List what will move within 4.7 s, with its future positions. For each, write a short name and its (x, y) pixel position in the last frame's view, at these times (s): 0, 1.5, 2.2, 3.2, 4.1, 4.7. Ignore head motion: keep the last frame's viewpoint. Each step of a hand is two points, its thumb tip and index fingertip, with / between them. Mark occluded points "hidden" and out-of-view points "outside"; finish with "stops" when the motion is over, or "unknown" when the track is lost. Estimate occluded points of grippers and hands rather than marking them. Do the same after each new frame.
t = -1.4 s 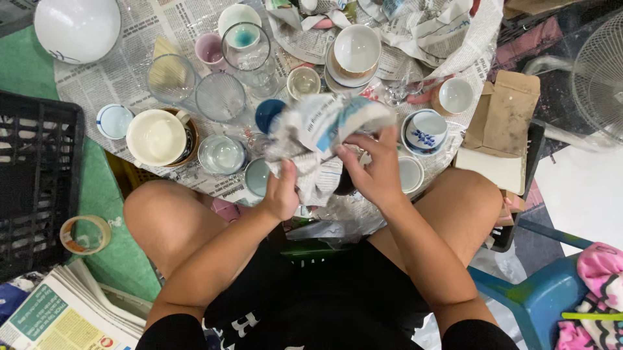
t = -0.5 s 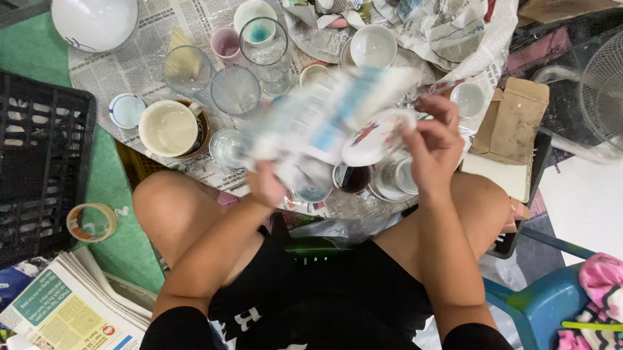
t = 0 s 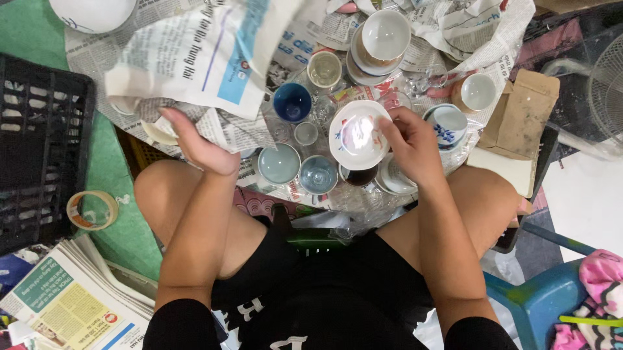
newspaper sheet with blue print: (200, 68) (295, 102) (335, 145) (340, 148) (361, 159) (337, 155)
small white dish with red pattern: (360, 134) (356, 171) (365, 171) stops
left hand: (163, 115)/(177, 76) (234, 120)/(253, 95) (297, 144)/(317, 107) (345, 198)/(334, 131) (335, 180)/(354, 149) (280, 135)/(298, 121)
right hand: (383, 122)/(382, 127) (369, 154)/(373, 148) (388, 162)/(429, 112) (390, 132)/(408, 118) (358, 169)/(378, 131) (431, 126)/(427, 120)

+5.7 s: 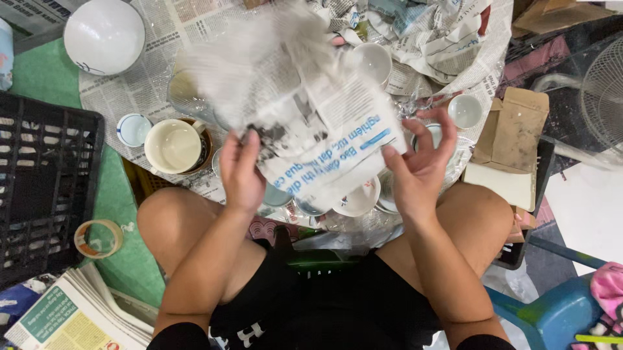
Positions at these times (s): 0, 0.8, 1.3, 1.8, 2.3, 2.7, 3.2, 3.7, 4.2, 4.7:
newspaper sheet with blue print: (302, 117) (343, 193) (347, 161) (335, 178) (353, 159) (383, 133) (346, 177) (341, 189) (338, 182) (319, 203)
left hand: (252, 144)/(258, 136) (298, 169)/(311, 152) (293, 152)/(299, 145) (294, 151)/(289, 137) (307, 171)/(297, 176) (321, 200)/(313, 198) (304, 159)/(302, 150) (287, 154)/(297, 145) (269, 161)/(282, 167) (269, 165)/(273, 137)
right hand: (384, 151)/(440, 110) (366, 180)/(393, 122) (406, 140)/(402, 141) (400, 149)/(402, 144) (424, 131)/(422, 129) (450, 122)/(450, 122) (419, 143)/(421, 137) (398, 154)/(400, 138) (428, 147)/(416, 137) (379, 177)/(387, 160)

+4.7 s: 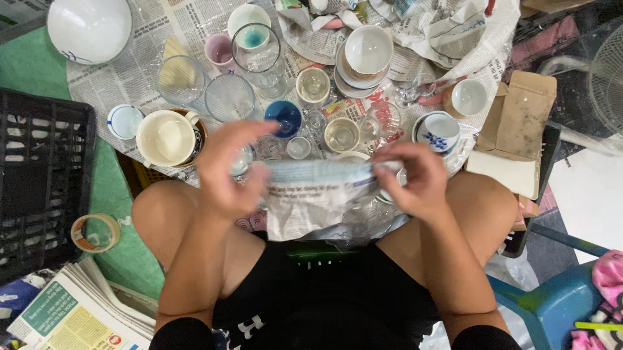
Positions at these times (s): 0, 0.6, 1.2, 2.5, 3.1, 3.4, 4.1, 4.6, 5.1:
newspaper sheet with blue print: (316, 196) (328, 199) (344, 182) (341, 204) (358, 179) (349, 187) (346, 167) (337, 151) (341, 150)
left hand: (263, 159)/(267, 129) (316, 188)/(316, 175) (297, 161)/(294, 152) (328, 179)/(325, 172) (299, 164)/(295, 157) (338, 186)/(329, 154) (311, 152)/(298, 155) (299, 139)/(292, 141) (302, 141)/(298, 138)
right hand: (378, 169)/(387, 151) (358, 176)/(358, 168) (402, 131)/(401, 124) (359, 166)/(361, 158) (412, 128)/(415, 124) (384, 150)/(385, 143) (377, 151)/(396, 117) (357, 159)/(356, 144) (376, 139)/(379, 140)

